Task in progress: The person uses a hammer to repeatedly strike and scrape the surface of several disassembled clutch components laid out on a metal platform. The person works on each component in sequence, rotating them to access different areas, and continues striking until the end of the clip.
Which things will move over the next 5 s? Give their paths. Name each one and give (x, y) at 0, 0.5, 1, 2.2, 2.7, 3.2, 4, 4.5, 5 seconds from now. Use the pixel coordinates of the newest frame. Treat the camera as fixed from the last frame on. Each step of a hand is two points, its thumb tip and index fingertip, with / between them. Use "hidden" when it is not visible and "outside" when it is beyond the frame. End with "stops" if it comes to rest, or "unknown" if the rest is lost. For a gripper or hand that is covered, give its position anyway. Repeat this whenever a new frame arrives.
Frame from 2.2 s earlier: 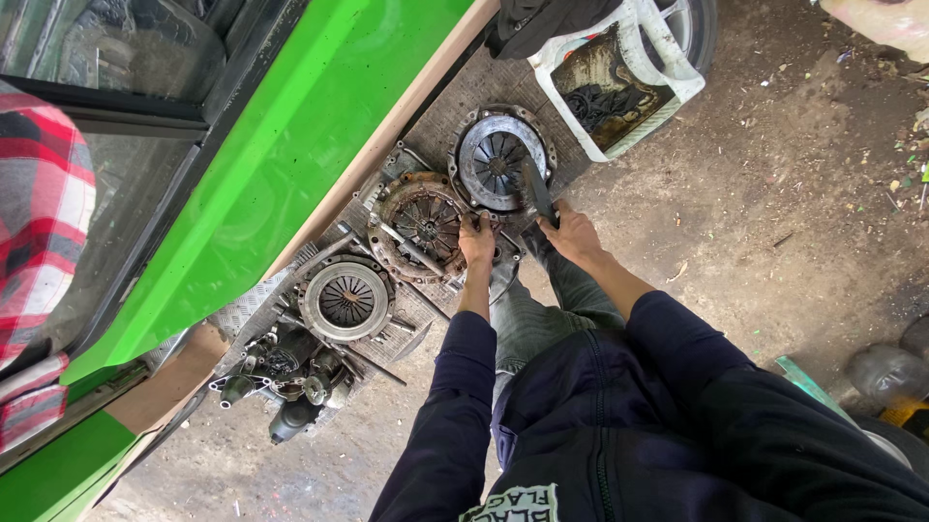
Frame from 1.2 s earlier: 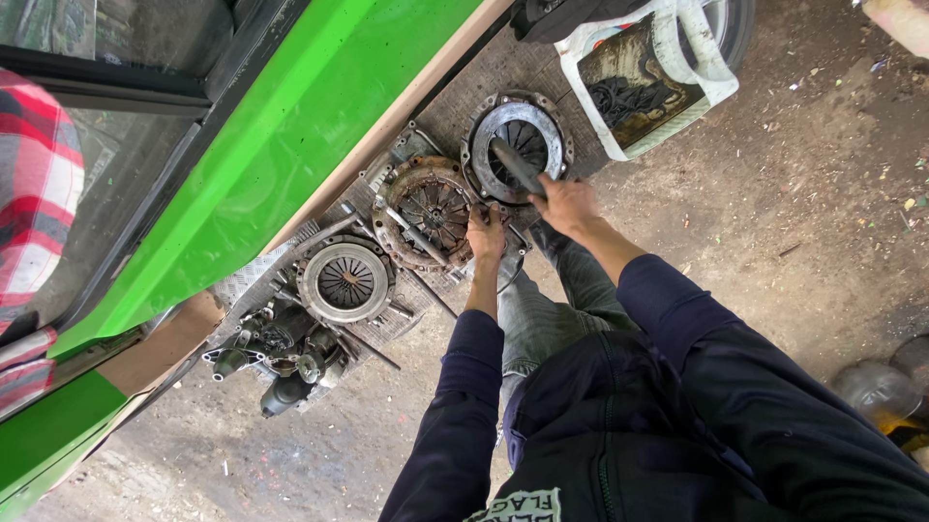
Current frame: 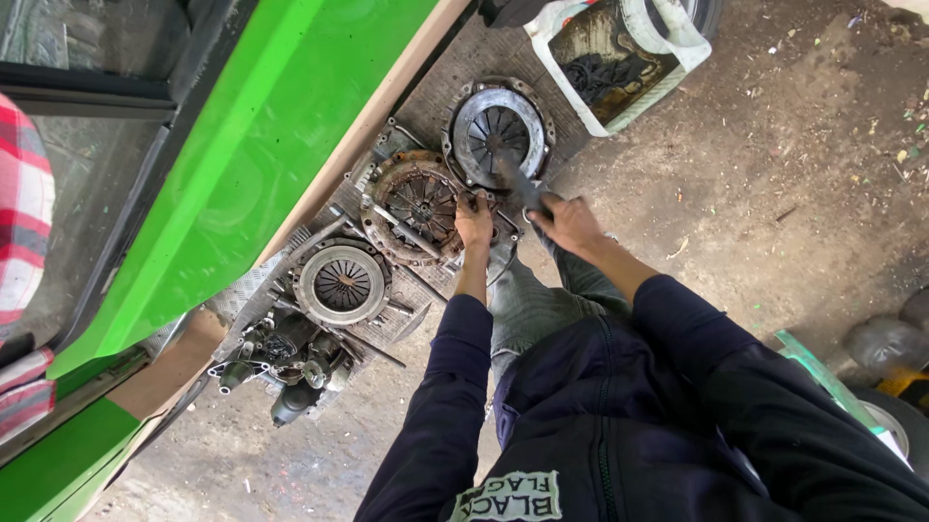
dark-handled wire brush: (518, 181) (551, 167) (519, 172) (513, 131) (508, 137) (518, 102) (512, 101) (532, 87) (536, 77)
left hand: (483, 189)/(462, 192) (481, 188)/(464, 188) (486, 190)/(469, 188) (499, 182)/(483, 184) (497, 185)/(480, 186) stops
right hand: (534, 215)/(545, 202) (548, 205)/(568, 197) (537, 204)/(547, 191) (536, 156)/(550, 153) (527, 164)/(538, 144) (527, 142)/(542, 145) (527, 133)/(539, 135) (532, 121)/(549, 127) (533, 112)/(551, 119)

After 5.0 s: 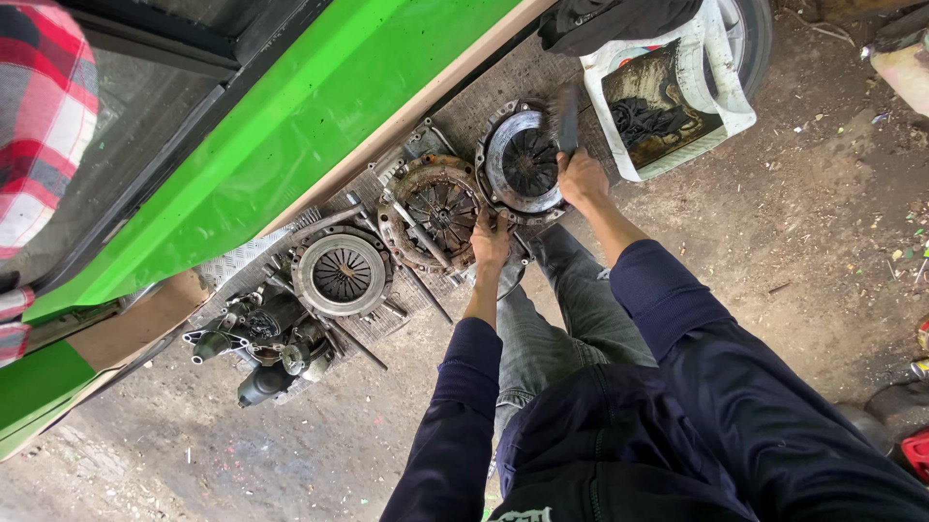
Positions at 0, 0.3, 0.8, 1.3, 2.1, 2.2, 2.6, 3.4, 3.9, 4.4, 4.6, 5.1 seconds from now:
dark-handled wire brush: (568, 120) (543, 126) (514, 159) (553, 208) (575, 202) (580, 183) (493, 158) (537, 212) (530, 232) (528, 221) (553, 209) (563, 211)
right hand: (558, 153)/(573, 163) (543, 156)/(561, 164) (536, 186)/(542, 188) (565, 240)/(576, 230) (575, 232)/(589, 231) (574, 215)/(589, 212) (506, 192)/(517, 183) (550, 243)/(561, 243) (547, 261)/(559, 259) (551, 248)/(564, 246) (553, 244)/(569, 237) (563, 243)/(577, 240)

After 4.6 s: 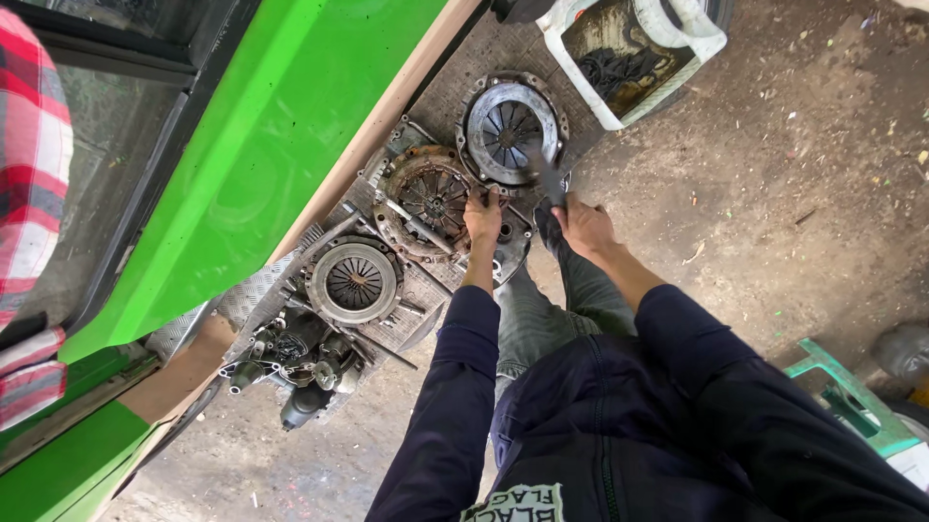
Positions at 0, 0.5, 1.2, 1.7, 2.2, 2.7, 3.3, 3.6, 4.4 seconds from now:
dark-handled wire brush: (546, 175) (556, 176) (554, 181) (557, 180) (548, 177) (546, 179) (539, 189) stops

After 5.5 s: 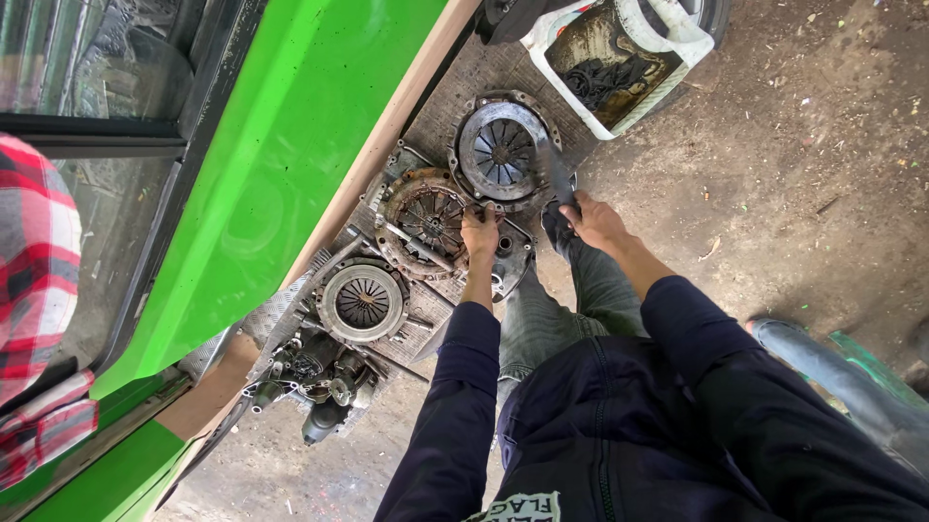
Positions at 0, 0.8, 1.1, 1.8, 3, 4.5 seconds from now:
dark-handled wire brush: (556, 171) (541, 132) (560, 128) (481, 135) (556, 179) (571, 159)
left hand: (490, 205)/(478, 207) (494, 204)/(488, 208) (495, 202)/(487, 209) (496, 202)/(489, 208) (467, 198)/(442, 196) (461, 176)/(442, 175)
right hand: (562, 208)/(576, 201) (553, 163)/(568, 159) (554, 162)/(570, 159) (507, 156)/(524, 151) (568, 206)/(581, 192) (587, 188)/(591, 180)

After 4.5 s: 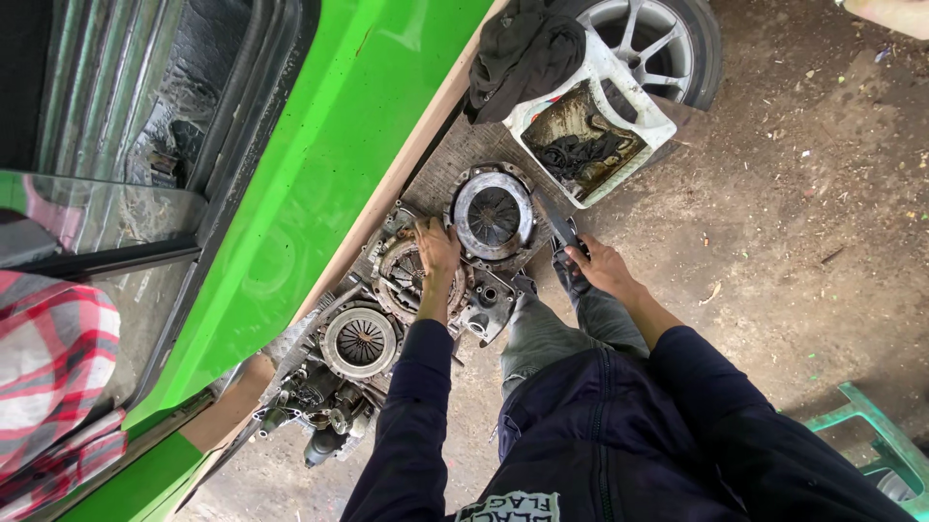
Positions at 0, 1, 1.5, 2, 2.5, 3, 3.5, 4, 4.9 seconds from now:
dark-handled wire brush: (556, 219) (541, 222) (547, 218) (558, 191) (522, 178) (463, 170) (439, 193) (410, 206) (516, 221)
shiny steel clutch pressure plate: (492, 215) (504, 215) (509, 218) (520, 213) (517, 203) (510, 196) (479, 196) (460, 209) (468, 229)
left hand: (454, 225)/(437, 223) (472, 221)/(457, 232) (476, 228)/(463, 240) (483, 236)/(464, 229) (485, 242)/(473, 255) (507, 230)/(516, 232) (504, 217)/(476, 217) (485, 239)/(464, 239) (471, 272)/(465, 273)
right hand: (568, 249)/(575, 239) (547, 250)/(550, 253) (554, 244)/(557, 242) (559, 224)/(562, 227) (531, 216)/(545, 216) (493, 183)/(507, 170) (483, 191)/(485, 185) (455, 211)/(459, 198) (531, 249)/(546, 246)

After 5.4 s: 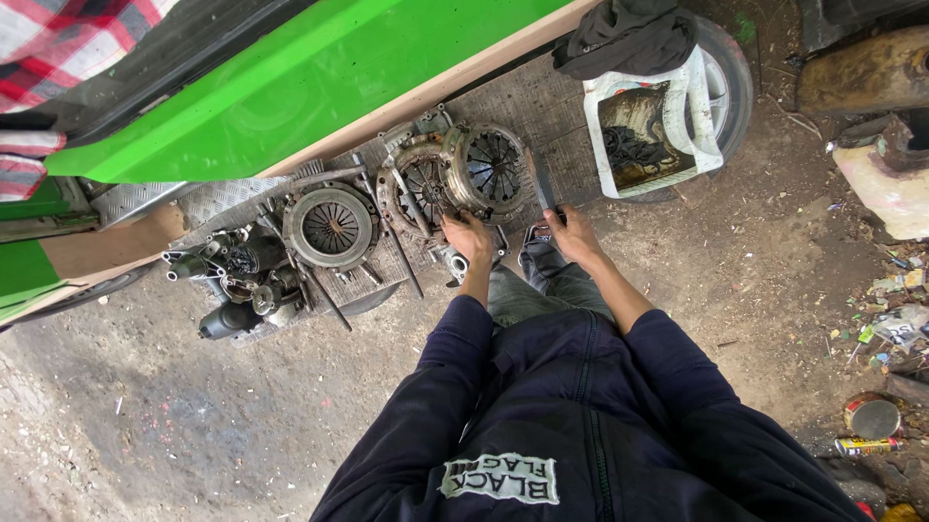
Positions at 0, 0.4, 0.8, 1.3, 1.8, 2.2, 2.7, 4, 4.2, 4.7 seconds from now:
dark-handled wire brush: (541, 181) (537, 183) (525, 182) (505, 178) (477, 158) (474, 150) (489, 133) (514, 123) (514, 112) (538, 108)
left hand: (465, 213)/(460, 214) (466, 212)/(455, 219) (468, 204)/(455, 214) (471, 220)/(455, 186) (471, 214)/(464, 176) stops
right hand: (546, 213)/(546, 215) (542, 213)/(541, 215) (533, 210)/(533, 215) (512, 214)/(524, 209) (501, 172)/(516, 163) (503, 169)/(513, 166) (512, 155)/(523, 151) (513, 151)/(524, 155) (522, 135)/(536, 142) (544, 123)/(557, 124)

